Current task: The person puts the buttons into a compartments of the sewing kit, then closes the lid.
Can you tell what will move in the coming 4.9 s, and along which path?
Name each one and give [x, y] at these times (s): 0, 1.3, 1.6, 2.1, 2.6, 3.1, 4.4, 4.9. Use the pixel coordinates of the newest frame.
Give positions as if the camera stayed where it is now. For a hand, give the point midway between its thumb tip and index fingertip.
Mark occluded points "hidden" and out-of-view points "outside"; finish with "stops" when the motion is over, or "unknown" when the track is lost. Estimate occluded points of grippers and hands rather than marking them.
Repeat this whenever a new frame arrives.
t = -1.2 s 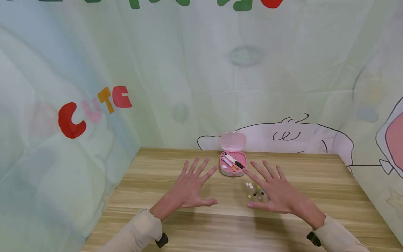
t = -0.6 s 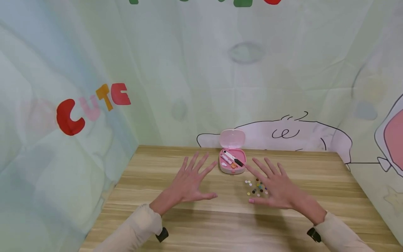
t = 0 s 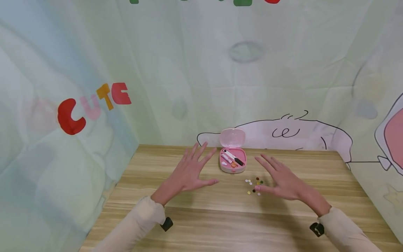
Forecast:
left hand: [209, 163] [207, 151] [208, 152] [210, 154] [213, 158] stops
right hand: [247, 171] [259, 177] [259, 181] [258, 185] [258, 185] [258, 186] [259, 190] [259, 189]

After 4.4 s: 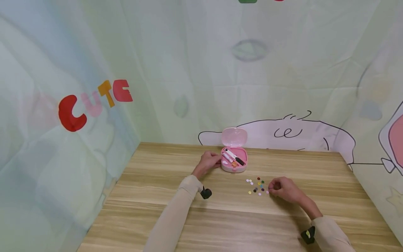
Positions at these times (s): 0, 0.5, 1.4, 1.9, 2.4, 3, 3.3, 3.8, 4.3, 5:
dark purple button: [271, 187] [270, 187] [259, 169] [250, 160] [244, 152] [243, 151] [242, 154] stops
right hand: [260, 190] [260, 190] [251, 168] [243, 159] [237, 151] [237, 147] [240, 149] [252, 160] [256, 176] [255, 180]

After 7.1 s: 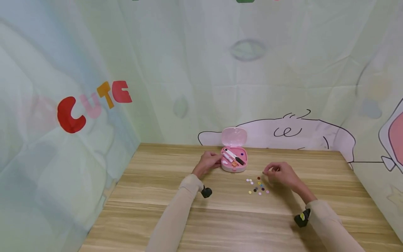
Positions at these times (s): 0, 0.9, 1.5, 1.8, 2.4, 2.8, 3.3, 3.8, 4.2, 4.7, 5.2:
dark green button: [263, 173] [251, 161] [246, 154] [244, 151] [242, 156] stops
right hand: [256, 172] [244, 159] [240, 152] [237, 150] [238, 149] [242, 151] [248, 160] [251, 172] [250, 175] stops

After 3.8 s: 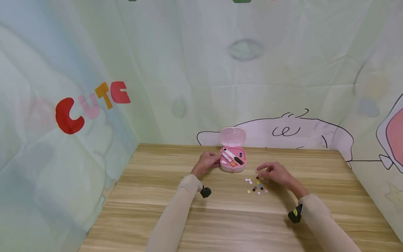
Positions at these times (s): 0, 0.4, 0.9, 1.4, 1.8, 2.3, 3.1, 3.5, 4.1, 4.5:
dark red button: [258, 178] [258, 178] [257, 177] [258, 177] [258, 177] [258, 177] [256, 175] [250, 168] [244, 160] [240, 151]
right hand: [249, 172] [249, 175] [248, 176] [249, 177] [250, 177] [251, 177] [249, 172] [243, 167] [235, 158] [232, 152]

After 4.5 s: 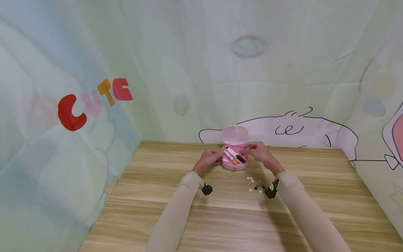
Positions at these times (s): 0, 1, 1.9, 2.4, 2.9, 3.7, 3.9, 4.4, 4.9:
right hand: [234, 150] [233, 145] [243, 153] [250, 165] [256, 182] [259, 189] stops

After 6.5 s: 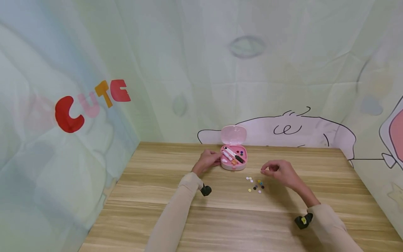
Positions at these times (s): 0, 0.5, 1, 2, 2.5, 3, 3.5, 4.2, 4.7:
pink button: [262, 172] [257, 161] [250, 155] [244, 149] hidden hidden hidden hidden hidden
right hand: [253, 170] [249, 160] [242, 154] [238, 148] [240, 148] [248, 157] [254, 172] [255, 184] [254, 184]

